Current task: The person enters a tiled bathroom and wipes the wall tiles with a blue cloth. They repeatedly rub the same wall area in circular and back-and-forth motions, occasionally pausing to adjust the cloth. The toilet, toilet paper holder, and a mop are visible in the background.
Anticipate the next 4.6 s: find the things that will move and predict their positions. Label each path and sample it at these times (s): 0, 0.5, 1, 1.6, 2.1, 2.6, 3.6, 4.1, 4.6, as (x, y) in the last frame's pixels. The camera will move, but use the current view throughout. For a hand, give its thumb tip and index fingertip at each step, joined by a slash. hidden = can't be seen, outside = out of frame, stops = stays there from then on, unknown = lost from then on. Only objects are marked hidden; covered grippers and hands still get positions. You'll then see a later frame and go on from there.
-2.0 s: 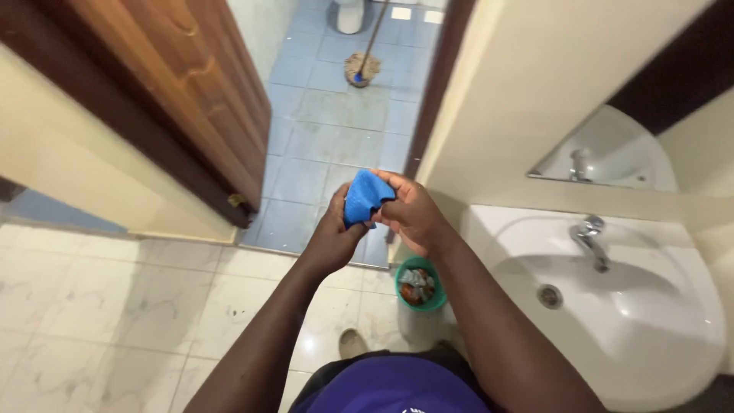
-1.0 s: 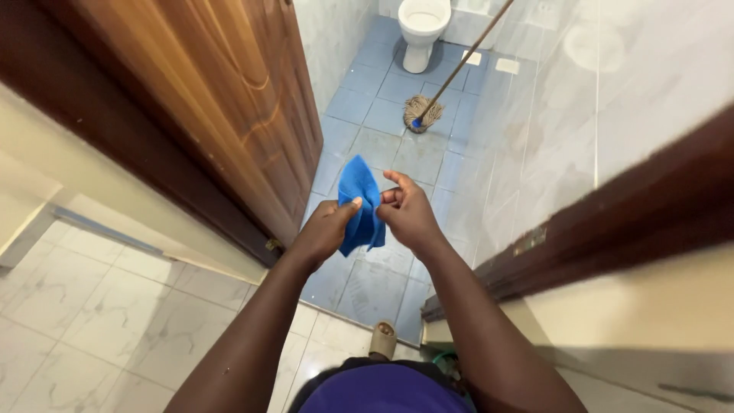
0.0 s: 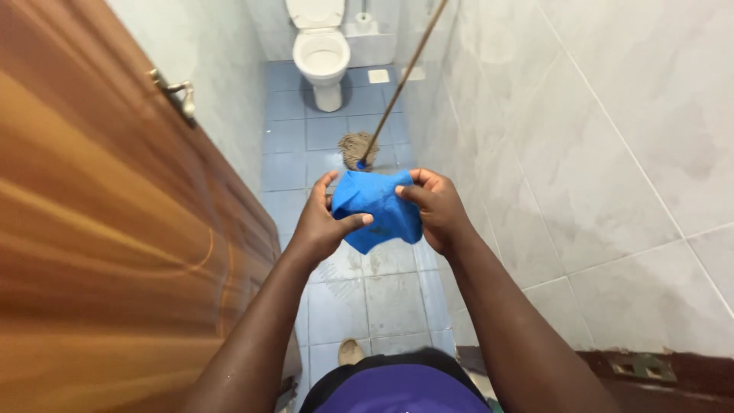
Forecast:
blue cloth: (376, 209) (369, 116) (405, 38) (442, 6) outside (470, 2) (476, 2) (465, 2) outside
left hand: (370, 221)/(332, 176) (339, 89)/(321, 92) (396, 30)/(390, 37) outside outside outside outside outside outside
right hand: (395, 191)/(395, 183) (389, 90)/(408, 67) (423, 39)/(428, 32) (452, 4)/(452, 12) outside (470, 1)/(487, 8) outside outside outside

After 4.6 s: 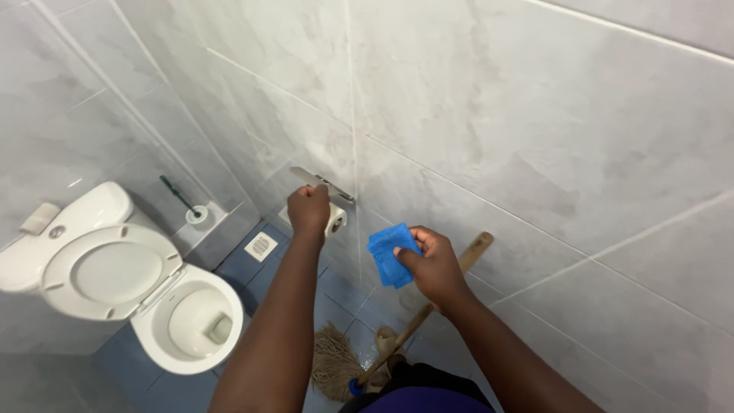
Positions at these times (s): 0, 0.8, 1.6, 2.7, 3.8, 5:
blue cloth: (392, 254) (305, 185) (284, 206) (272, 213) (269, 215) (264, 211)
metal toilet paper holder cover: (317, 180) (280, 200) (258, 181) stops
left hand: (324, 194)/(326, 199) (290, 233)/(289, 233) (285, 233)/(287, 231) (275, 232)/(276, 228) (241, 216)/(265, 223) (239, 219)/(265, 223)
right hand: (394, 251)/(391, 242) (310, 190)/(301, 183) (295, 200)/(283, 200) (285, 222)/(271, 209) (284, 220)/(268, 217) (279, 215)/(264, 212)

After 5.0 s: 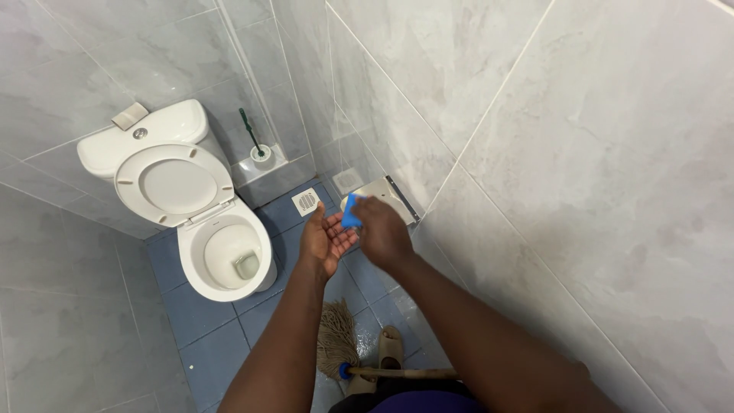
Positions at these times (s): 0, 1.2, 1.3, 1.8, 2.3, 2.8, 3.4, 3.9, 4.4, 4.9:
blue cloth: (352, 211) (323, 207) (333, 206) (328, 213) (355, 193) (354, 249) (334, 224) (373, 197) (378, 223) (377, 228)
left hand: (318, 203)/(341, 215) (304, 209)/(338, 215) (299, 208)/(337, 215) (302, 209)/(336, 218) (301, 209)/(339, 214) (290, 210)/(335, 213) (288, 210)/(336, 212) (293, 211)/(335, 214) (300, 211)/(338, 217) (301, 213)/(338, 219)
right hand: (366, 222)/(351, 212) (335, 210)/(318, 204) (352, 215)/(335, 198) (342, 217)/(329, 209) (370, 199)/(356, 186) (368, 256)/(353, 250) (347, 220)/(337, 220) (386, 207)/(378, 189) (390, 244)/(383, 220) (392, 242)/(379, 224)

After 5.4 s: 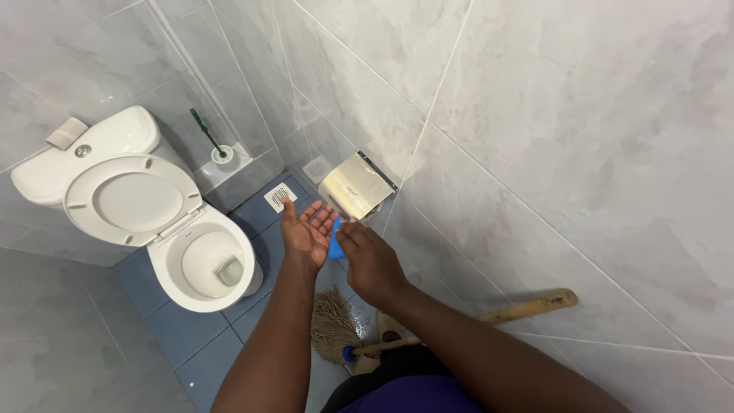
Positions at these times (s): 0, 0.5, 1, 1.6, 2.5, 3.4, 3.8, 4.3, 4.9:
blue cloth: (336, 240) (379, 237) (467, 249) (575, 284) (686, 308) (635, 299) (629, 304) outside (699, 310)
left hand: (280, 196)/(317, 202) (300, 208)/(326, 217) (464, 232)/(454, 218) (577, 265)/(563, 263) (671, 302)/(654, 294) (634, 288)/(625, 281) (637, 289)/(631, 286) outside outside
right hand: (351, 247)/(336, 231) (399, 249)/(381, 227) (476, 244)/(471, 226) (599, 281)/(596, 260) (641, 332)/(678, 313) (595, 311)/(625, 294) (592, 319)/(635, 298) outside (670, 324)/(678, 306)

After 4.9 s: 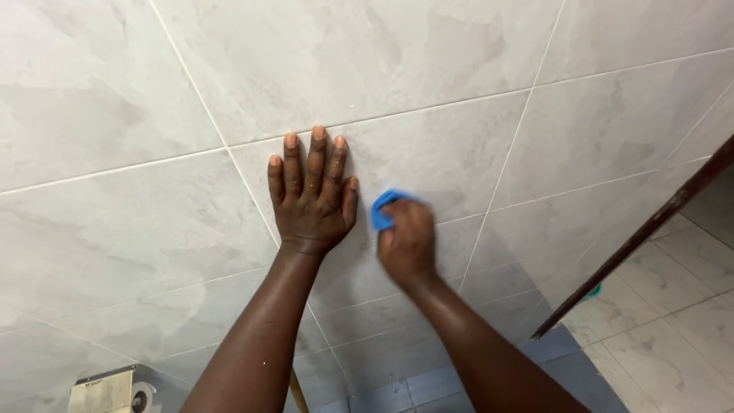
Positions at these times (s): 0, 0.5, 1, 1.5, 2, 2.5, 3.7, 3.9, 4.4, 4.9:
blue cloth: (388, 208) (419, 205) (464, 195) (478, 187) (457, 187) (465, 178) (447, 148) (409, 166) (417, 168) (456, 141)
left hand: (354, 174)/(345, 136) (362, 173)/(357, 134) (393, 157)/(390, 118) (391, 154)/(383, 114) (386, 144)/(366, 100) (383, 143)/(357, 101) (389, 148)/(364, 108) (382, 146)/(358, 109) (384, 143)/(360, 106) (389, 151)/(369, 109)
right hand: (392, 226)/(381, 215) (419, 222)/(408, 214) (466, 215)/(458, 202) (479, 203)/(470, 195) (458, 207)/(450, 196) (464, 197)/(458, 185) (449, 159)/(440, 156) (411, 184)/(402, 175) (429, 180)/(419, 163) (462, 157)/(452, 135)

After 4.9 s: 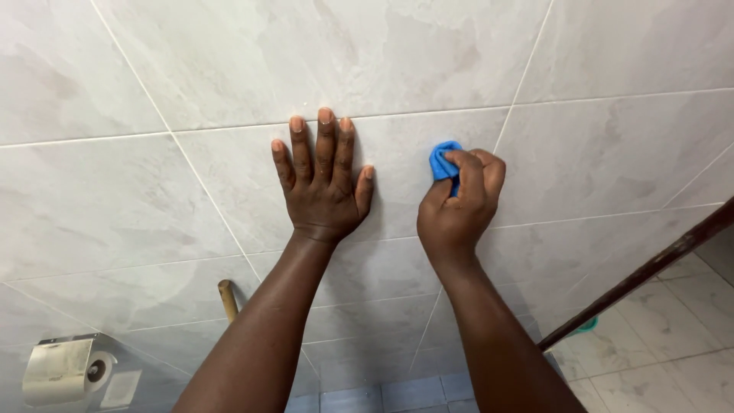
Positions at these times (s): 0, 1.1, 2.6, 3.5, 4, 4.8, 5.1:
blue cloth: (445, 162) (333, 195) (287, 258) (362, 204) (316, 201) (351, 183) (407, 154)
left hand: (371, 164)/(350, 119) (269, 173)/(221, 131) (274, 170)/(237, 131) (273, 178)/(233, 135) (271, 175)/(235, 134) (271, 169)/(233, 129) (277, 170)/(233, 129)
right hand: (451, 180)/(441, 156) (346, 203)/(329, 197) (298, 269)/(284, 260) (373, 221)/(357, 206) (335, 206)/(315, 203) (367, 186)/(349, 186) (423, 164)/(405, 152)

